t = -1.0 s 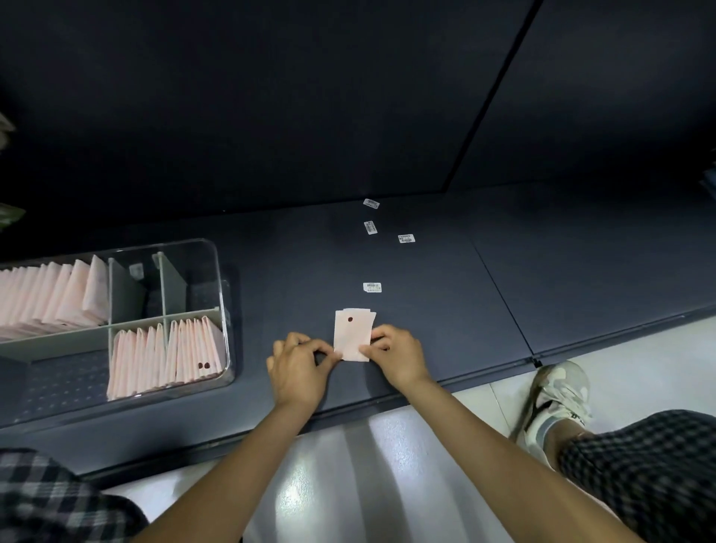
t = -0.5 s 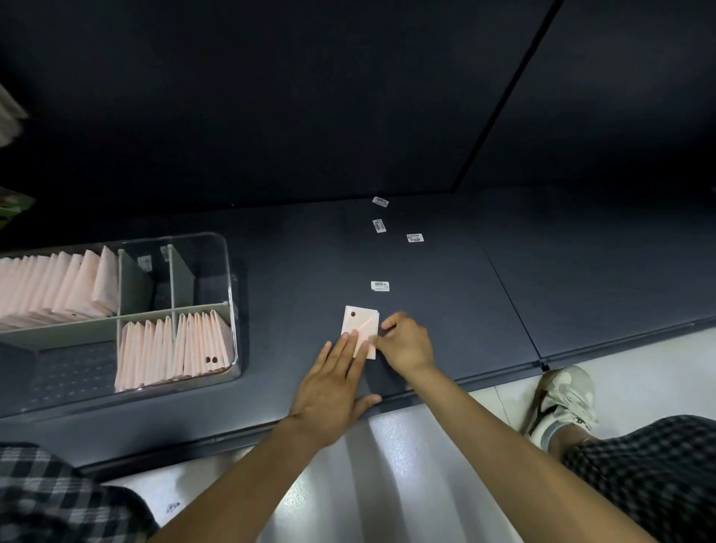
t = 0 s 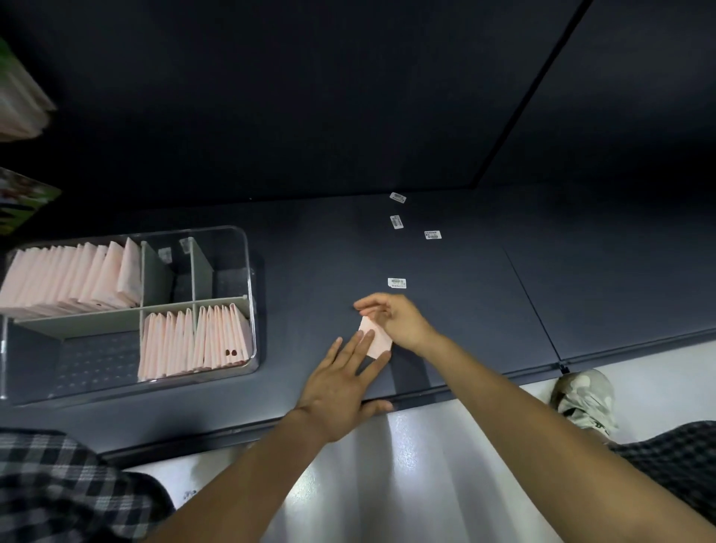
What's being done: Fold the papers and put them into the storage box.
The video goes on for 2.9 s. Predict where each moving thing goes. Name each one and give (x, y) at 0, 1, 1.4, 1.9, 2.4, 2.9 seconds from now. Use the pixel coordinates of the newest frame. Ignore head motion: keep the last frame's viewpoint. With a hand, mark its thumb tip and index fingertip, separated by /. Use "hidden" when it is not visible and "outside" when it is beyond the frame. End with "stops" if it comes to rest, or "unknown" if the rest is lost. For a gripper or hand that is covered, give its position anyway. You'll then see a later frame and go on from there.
folded pink paper with a red dot: (375, 337) (303, 329) (244, 324) (236, 325) (240, 331) hidden
left hand: (393, 397)/(390, 342) (254, 366)/(252, 325) (247, 374)/(243, 338) (243, 373)/(238, 331) (241, 355)/(240, 310) (229, 314)/(225, 254)
right hand: (378, 315)/(358, 308) (310, 327)/(320, 331) (255, 322)/(263, 321) (244, 320)/(250, 315) (239, 326)/(254, 335) (265, 339)/(267, 340)

